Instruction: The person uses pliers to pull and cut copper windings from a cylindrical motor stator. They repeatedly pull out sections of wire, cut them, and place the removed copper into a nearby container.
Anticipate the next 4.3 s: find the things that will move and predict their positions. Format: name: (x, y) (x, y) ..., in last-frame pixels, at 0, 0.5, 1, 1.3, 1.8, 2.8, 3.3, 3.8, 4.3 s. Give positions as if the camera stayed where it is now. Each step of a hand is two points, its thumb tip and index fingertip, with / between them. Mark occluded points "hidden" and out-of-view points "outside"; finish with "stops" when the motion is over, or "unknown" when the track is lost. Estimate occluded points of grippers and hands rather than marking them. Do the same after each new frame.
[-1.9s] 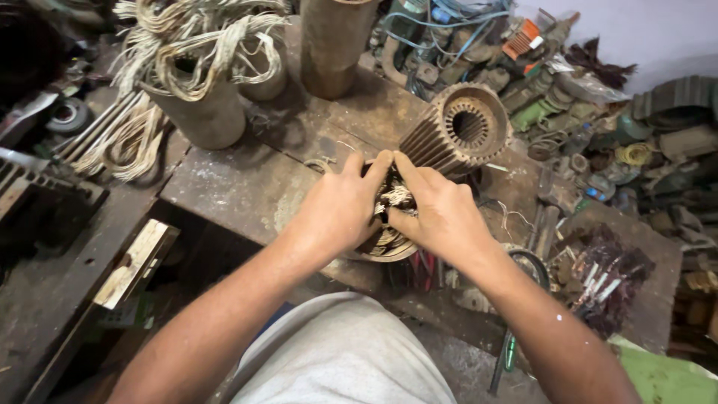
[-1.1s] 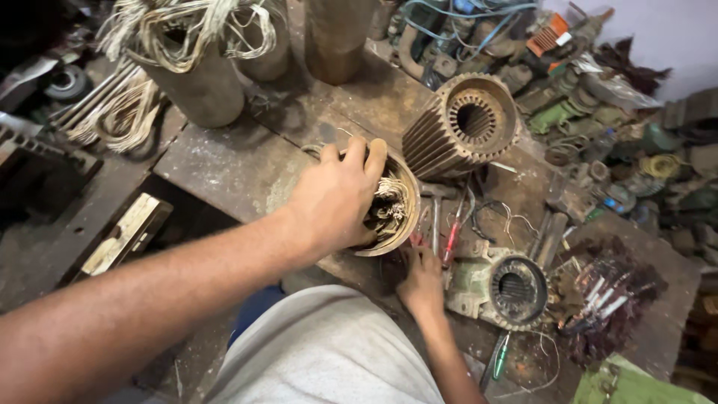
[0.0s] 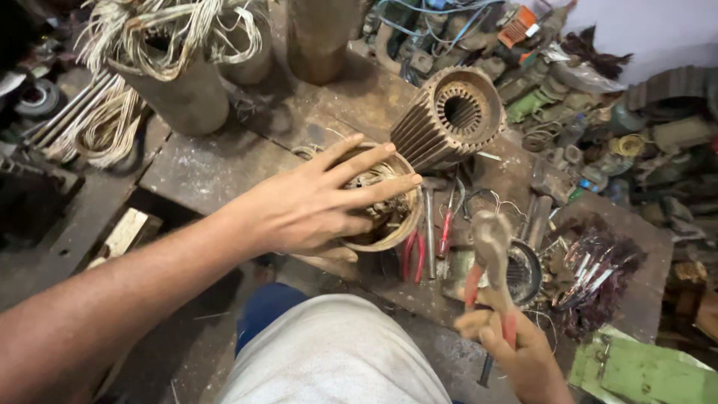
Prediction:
smooth cylindrical motor stator with windings: (368, 202) (367, 201) (362, 195) (362, 199) (362, 201) (361, 219) stops
large red-handled cutting pliers: (491, 264) (433, 239) (407, 210) (404, 209) (401, 207) (394, 213) (368, 196) (356, 193) (374, 208)
left hand: (349, 258)/(364, 227) (324, 249)/(348, 203) (356, 218)/(354, 211) (349, 223)/(351, 208) (364, 270)/(359, 207) (408, 163)/(421, 140) (361, 142)/(367, 124) (340, 147)/(342, 129) (375, 128)/(385, 124)
right hand: (480, 330)/(471, 304) (456, 308)/(480, 294) (455, 278)/(460, 246) (458, 283)/(460, 244) (439, 271)/(447, 232) (477, 288)/(465, 249) (428, 273)/(452, 274) (421, 272)/(450, 279) (445, 301)/(447, 280)

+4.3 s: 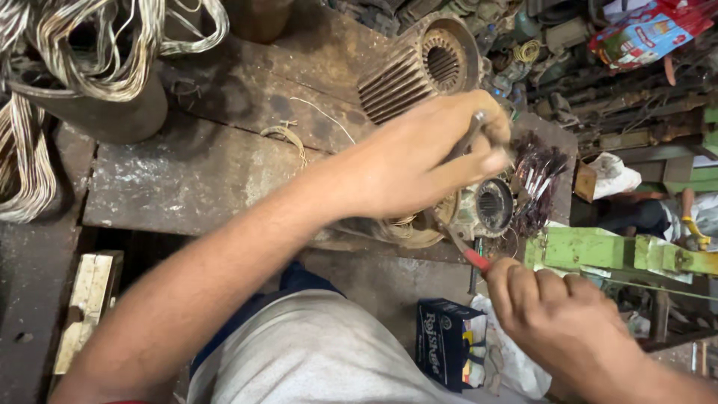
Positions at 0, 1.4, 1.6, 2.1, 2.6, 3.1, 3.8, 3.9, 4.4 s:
large red-handled cutting pliers: (454, 219) (474, 233) (483, 245) (506, 226) hidden hidden hidden hidden hidden
left hand: (483, 155)/(477, 141) (517, 171)/(490, 163) (530, 213)/(504, 135) (572, 299)/(573, 146) (552, 262)/(619, 186) (554, 266)/(537, 158) (558, 242)/(597, 185) (559, 234)/(596, 182) (550, 216)/(493, 79)
right hand: (525, 281)/(526, 265) (473, 269)/(495, 272) (470, 297)/(500, 280) (486, 224)/(473, 165) (500, 223)/(497, 152) (483, 205)/(491, 141) (492, 219)/(489, 149) (487, 201)/(474, 130) (586, 237)/(499, 132)

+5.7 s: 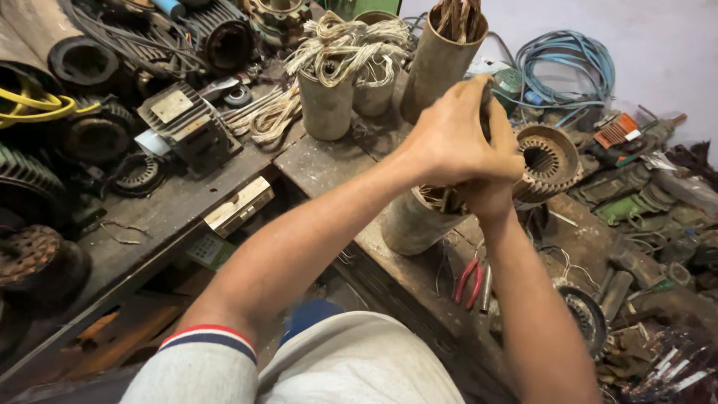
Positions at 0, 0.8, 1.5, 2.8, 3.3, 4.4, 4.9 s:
smooth cylindrical motor stator with windings: (424, 213) (424, 213) (424, 213) (424, 213) (424, 213) (422, 173) (429, 197)
large red-handled cutting pliers: (460, 185) (459, 176) (457, 169) (433, 180) hidden (449, 160) (520, 176)
left hand: (519, 168)/(479, 68) (508, 186)/(476, 74) (533, 130)/(496, 79) (514, 129)/(484, 99) (504, 208)/(489, 126) (410, 159)/(426, 124) (407, 193)/(460, 135)
right hand: (461, 140)/(477, 93) (471, 144)/(463, 132) (503, 115)/(482, 90) (452, 122)/(465, 106) (533, 161)/(513, 148) (525, 120)/(518, 142) (670, 209)/(573, 173)

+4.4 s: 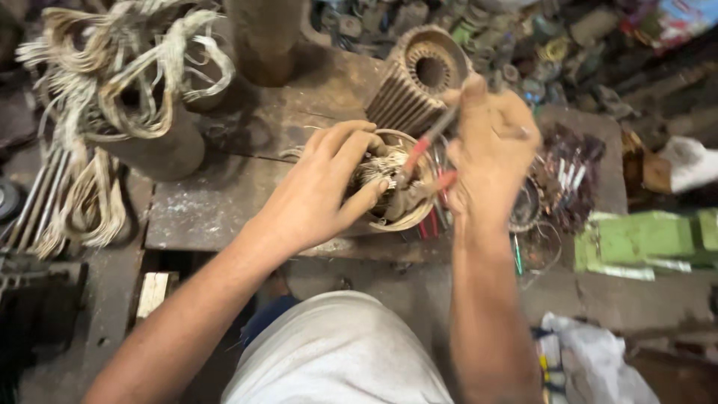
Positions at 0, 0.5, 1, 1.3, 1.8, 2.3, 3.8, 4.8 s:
smooth cylindrical motor stator with windings: (379, 183) (382, 184) (389, 194) (395, 189) (405, 196) (397, 203) (339, 167) (397, 235)
large red-handled cutting pliers: (421, 174) (554, 210) (450, 176) (433, 165) stops
left hand: (377, 193)/(372, 144) (371, 207)/(391, 118) (373, 195)/(374, 124) (384, 219)/(383, 127) (389, 209)/(400, 140) (376, 191)/(390, 145) (387, 164)/(366, 153) (349, 176)/(327, 167)
right hand: (485, 102)/(479, 122) outside/(586, 170) (540, 130)/(501, 145) (482, 120)/(478, 121) (501, 179)/(513, 157) (443, 230)/(405, 229) (393, 205)/(362, 201) (493, 243)/(432, 233)

